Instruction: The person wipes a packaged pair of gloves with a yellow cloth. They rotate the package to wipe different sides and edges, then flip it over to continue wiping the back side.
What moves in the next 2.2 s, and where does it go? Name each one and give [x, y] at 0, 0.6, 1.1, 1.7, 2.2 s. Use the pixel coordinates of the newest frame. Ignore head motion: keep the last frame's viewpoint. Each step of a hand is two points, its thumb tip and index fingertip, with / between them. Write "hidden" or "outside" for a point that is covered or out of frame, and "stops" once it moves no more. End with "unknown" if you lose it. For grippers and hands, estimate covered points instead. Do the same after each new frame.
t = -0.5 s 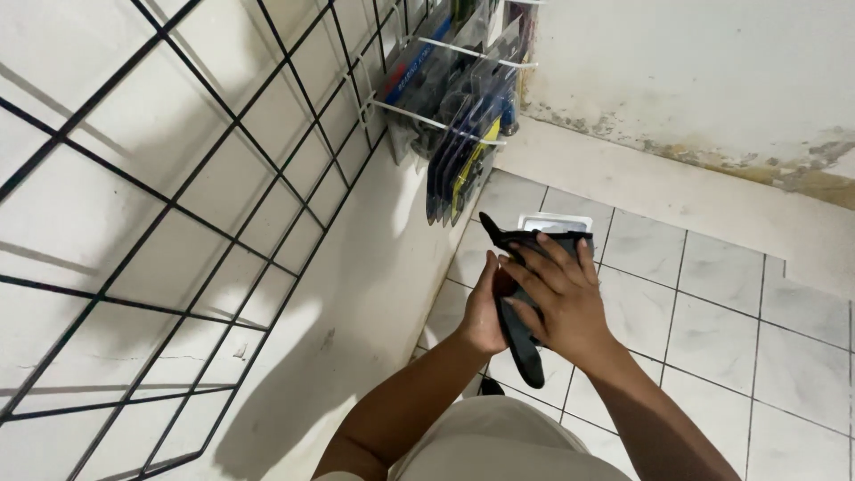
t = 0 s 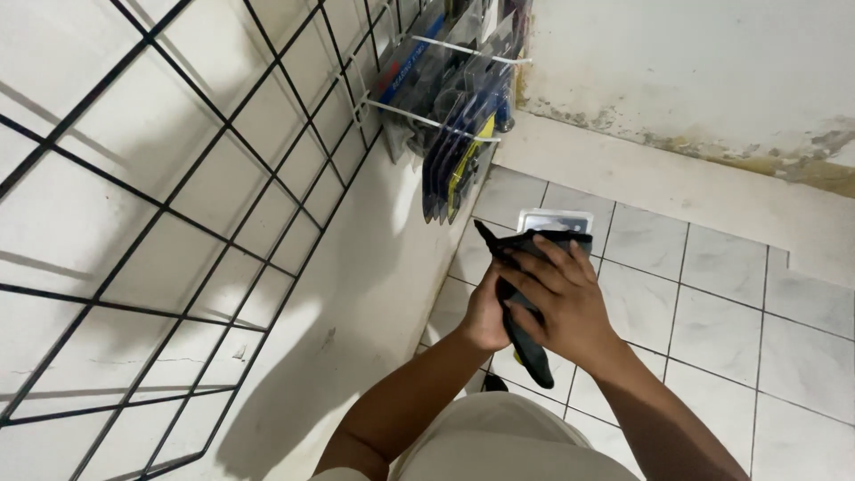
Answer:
left hand: [499, 246]/[529, 259] [505, 257]/[535, 255] [510, 269]/[530, 268] [504, 260]/[524, 260] [496, 250]/[515, 259]
right hand: [504, 298]/[498, 270] [511, 290]/[506, 261] [518, 286]/[498, 274] [515, 287]/[506, 258] [522, 308]/[502, 292]

